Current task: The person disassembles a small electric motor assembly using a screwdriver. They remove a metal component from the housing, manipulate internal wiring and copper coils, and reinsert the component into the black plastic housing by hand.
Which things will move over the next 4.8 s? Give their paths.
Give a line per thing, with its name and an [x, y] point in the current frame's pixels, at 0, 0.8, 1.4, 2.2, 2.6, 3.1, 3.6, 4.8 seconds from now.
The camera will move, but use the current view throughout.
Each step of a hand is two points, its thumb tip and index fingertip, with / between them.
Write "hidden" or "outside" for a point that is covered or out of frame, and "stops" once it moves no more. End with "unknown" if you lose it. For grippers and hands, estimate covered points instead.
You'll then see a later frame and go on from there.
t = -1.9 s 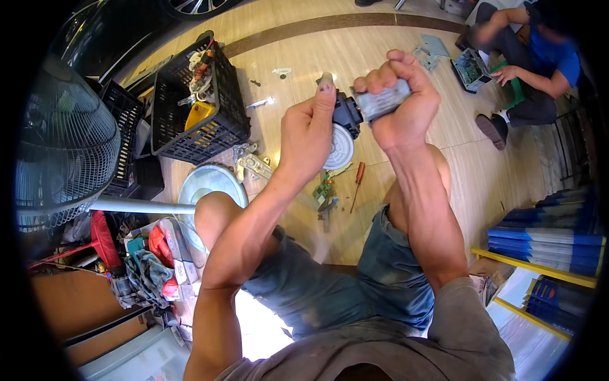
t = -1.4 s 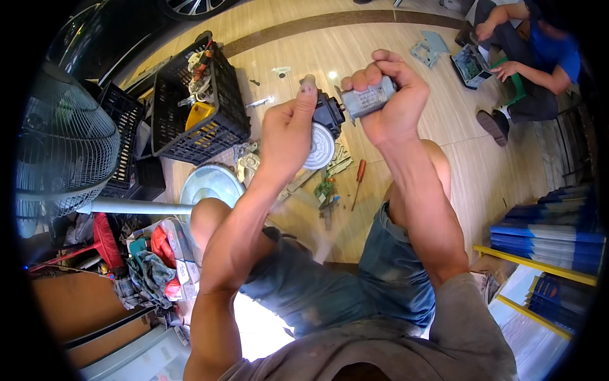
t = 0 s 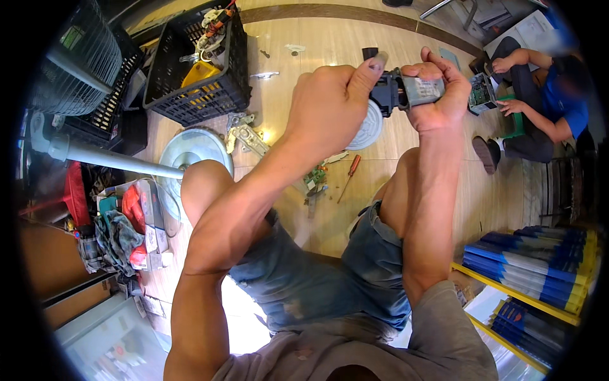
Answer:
black plastic motor gear housing with copper-wound rotor: [383, 98] [334, 84] [330, 101] [347, 104] [348, 95] [344, 92] [330, 101] [304, 108]
silver metal motor casing: [422, 90] [473, 99] [429, 85] [448, 132] [430, 126] [418, 125] [397, 152] [381, 148]
left hand: [381, 63]/[357, 103] [309, 47]/[327, 89] [301, 69]/[328, 96] [301, 65]/[343, 92] [314, 58]/[343, 79] [314, 43]/[359, 82] [301, 48]/[349, 89] [262, 48]/[322, 81]
right hand: [434, 55]/[426, 49] [501, 77]/[493, 67] [447, 53]/[439, 49] [399, 136]/[401, 86] [384, 118]/[393, 83] [364, 123]/[371, 73] [391, 99]/[378, 68] [337, 136]/[336, 101]

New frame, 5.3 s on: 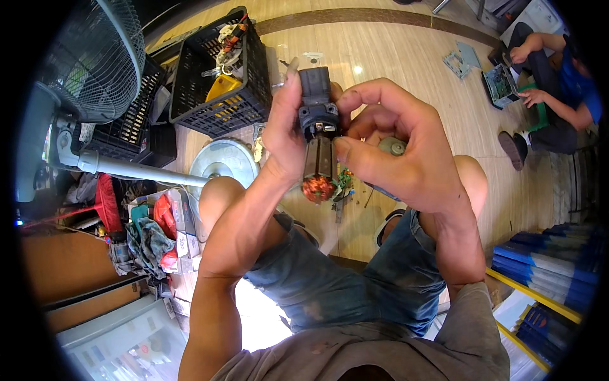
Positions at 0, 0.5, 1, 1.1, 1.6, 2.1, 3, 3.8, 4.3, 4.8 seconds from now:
black plastic motor gear housing with copper-wound rotor: [319, 124] [332, 126] [336, 123] [336, 120] [336, 107] [350, 114] [347, 99] [341, 109] [343, 115] [339, 118]
silver metal motor casing: [390, 155] [349, 162] [309, 207] [302, 208] [286, 191] hidden hidden hidden hidden hidden
left hand: [275, 72]/[331, 97] [297, 74]/[336, 106] [300, 68]/[347, 102] [298, 68]/[348, 97] [294, 57]/[346, 96] [332, 68]/[349, 110] [332, 60]/[326, 98] [330, 68]/[324, 107] [335, 76]/[324, 111] [329, 76]/[322, 114]
right hand: [345, 149]/[342, 106] [352, 148]/[351, 110] [358, 139]/[349, 106] [360, 135]/[349, 102] [375, 131]/[373, 67] [369, 106]/[383, 119] [368, 84]/[376, 112] [366, 90]/[365, 116] [362, 99]/[365, 121] [358, 105]/[367, 127]

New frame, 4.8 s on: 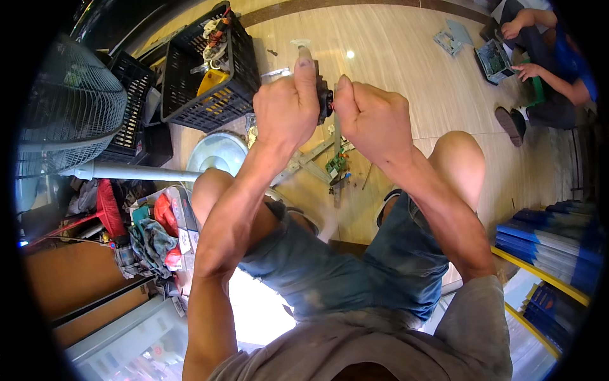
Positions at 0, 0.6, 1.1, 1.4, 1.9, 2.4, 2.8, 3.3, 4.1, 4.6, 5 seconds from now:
black plastic motor gear housing with copper-wound rotor: [324, 99] [306, 97] [254, 93] [264, 99] [302, 94] [293, 92] [290, 85] [306, 82] [355, 115] [355, 124] [363, 127]
silver metal motor casing: hidden [365, 147] [380, 199] [374, 205] [366, 196] stops
red-handled screwdriver: [369, 170] [369, 170] [369, 170] [369, 170] [369, 160] [368, 161] [396, 48] [499, 76] [447, 41] [447, 46] [459, 56]
left hand: [309, 58]/[308, 97] [296, 53]/[289, 88] [230, 62]/[261, 78] [242, 64]/[268, 85] [276, 51]/[311, 83] [272, 42]/[305, 77] [260, 35]/[301, 57] [267, 38]/[311, 61] [348, 53]/[372, 92] [353, 59]/[375, 112] [365, 62]/[381, 115]
right hand: [341, 84]/[353, 105] [326, 82]/[334, 106] [381, 180]/[382, 183] [371, 190]/[376, 186] [366, 169]/[380, 166] [371, 167]/[372, 170] [394, 49]/[391, 53] [463, 49]/[427, 26] [436, 47]/[406, 49] [426, 62]/[404, 60] [429, 76]/[411, 71]

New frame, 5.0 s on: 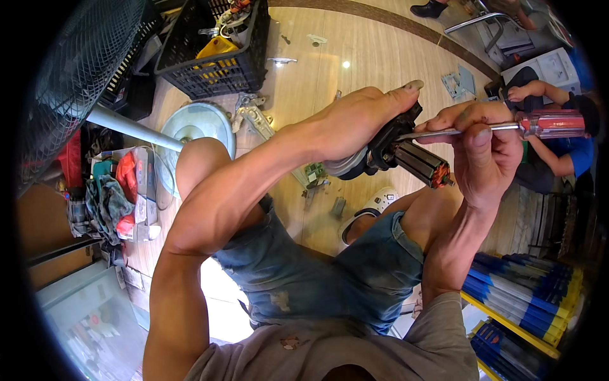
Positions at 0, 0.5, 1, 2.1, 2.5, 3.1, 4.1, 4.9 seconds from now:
black plastic motor gear housing with copper-wound rotor: [385, 146] [380, 148] [381, 158] [370, 130] [374, 138] [399, 129] [398, 143] [404, 145]
red-handled screwdriver: [509, 126] [502, 120] [499, 136] [492, 131] [487, 150] [508, 184] [520, 211] [508, 229]
left hand: [413, 88]/[402, 139] [409, 91]/[401, 137] [413, 94]/[399, 146] [391, 81]/[402, 124] [382, 67]/[407, 135] [416, 165]/[418, 139] [402, 167]/[416, 122] [397, 164]/[416, 124]
right hand: [484, 132]/[459, 116] [476, 128]/[453, 114] [481, 148]/[454, 129] [436, 117]/[411, 109] [430, 109]/[416, 110] [459, 115]/[448, 115] [461, 171]/[472, 161] [449, 193]/[455, 172]

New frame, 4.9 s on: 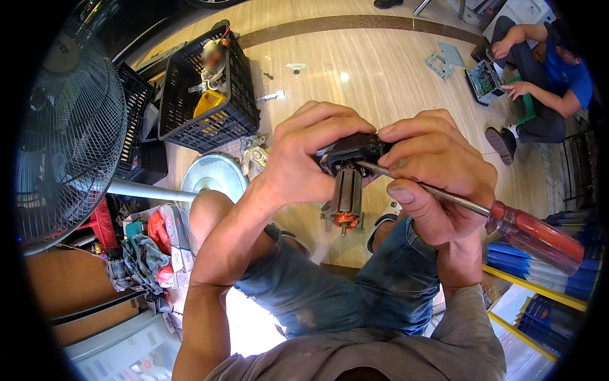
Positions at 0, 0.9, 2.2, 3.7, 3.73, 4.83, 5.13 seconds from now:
black plastic motor gear housing with copper-wound rotor: [350, 157] [350, 164] [350, 162] [346, 170] [346, 170] [341, 169] [345, 162]
red-handled screwdriver: [483, 211] [486, 219] [485, 210] [476, 224] [475, 223] [465, 222] [461, 223]
left hand: [365, 173]/[368, 129] [342, 170]/[365, 133] [339, 166]/[359, 130] [334, 174]/[356, 137] [333, 173]/[355, 136] [342, 179]/[359, 141] [350, 199]/[362, 137]
right hand: [390, 194]/[400, 168] [395, 207]/[403, 176] [395, 200]/[405, 172] [385, 212]/[396, 183] [385, 212]/[397, 183] [387, 228]/[390, 184] [369, 202]/[381, 176]

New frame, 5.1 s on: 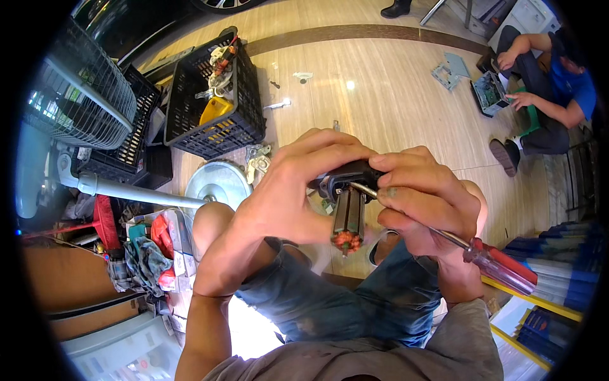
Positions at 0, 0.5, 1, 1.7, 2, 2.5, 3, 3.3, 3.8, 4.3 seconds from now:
black plastic motor gear housing with copper-wound rotor: [349, 181] [348, 188] [344, 190] [346, 188] [347, 193] [369, 178] [368, 174] [355, 176] [359, 171] [356, 171]
red-handled screwdriver: [461, 244] [453, 249] [450, 252] [450, 247] [451, 254] [476, 188] [488, 155] [478, 145] [492, 169] [480, 207]
left hand: [353, 216]/[366, 155] [331, 267]/[370, 169] [328, 277]/[372, 163] [329, 272]/[371, 171] [334, 269]/[370, 171] [341, 198]/[375, 158] [335, 169]/[368, 158] [334, 149]/[356, 171] [327, 171]/[361, 153] [327, 169]/[360, 151]
right hand: [372, 221]/[384, 197] [370, 222]/[381, 204] [369, 225]/[379, 208] [373, 220]/[380, 205] [375, 227]/[382, 214] [394, 180]/[397, 166] [432, 162]/[408, 154] [427, 156]/[402, 145] [425, 179]/[400, 151] [404, 216]/[387, 173]

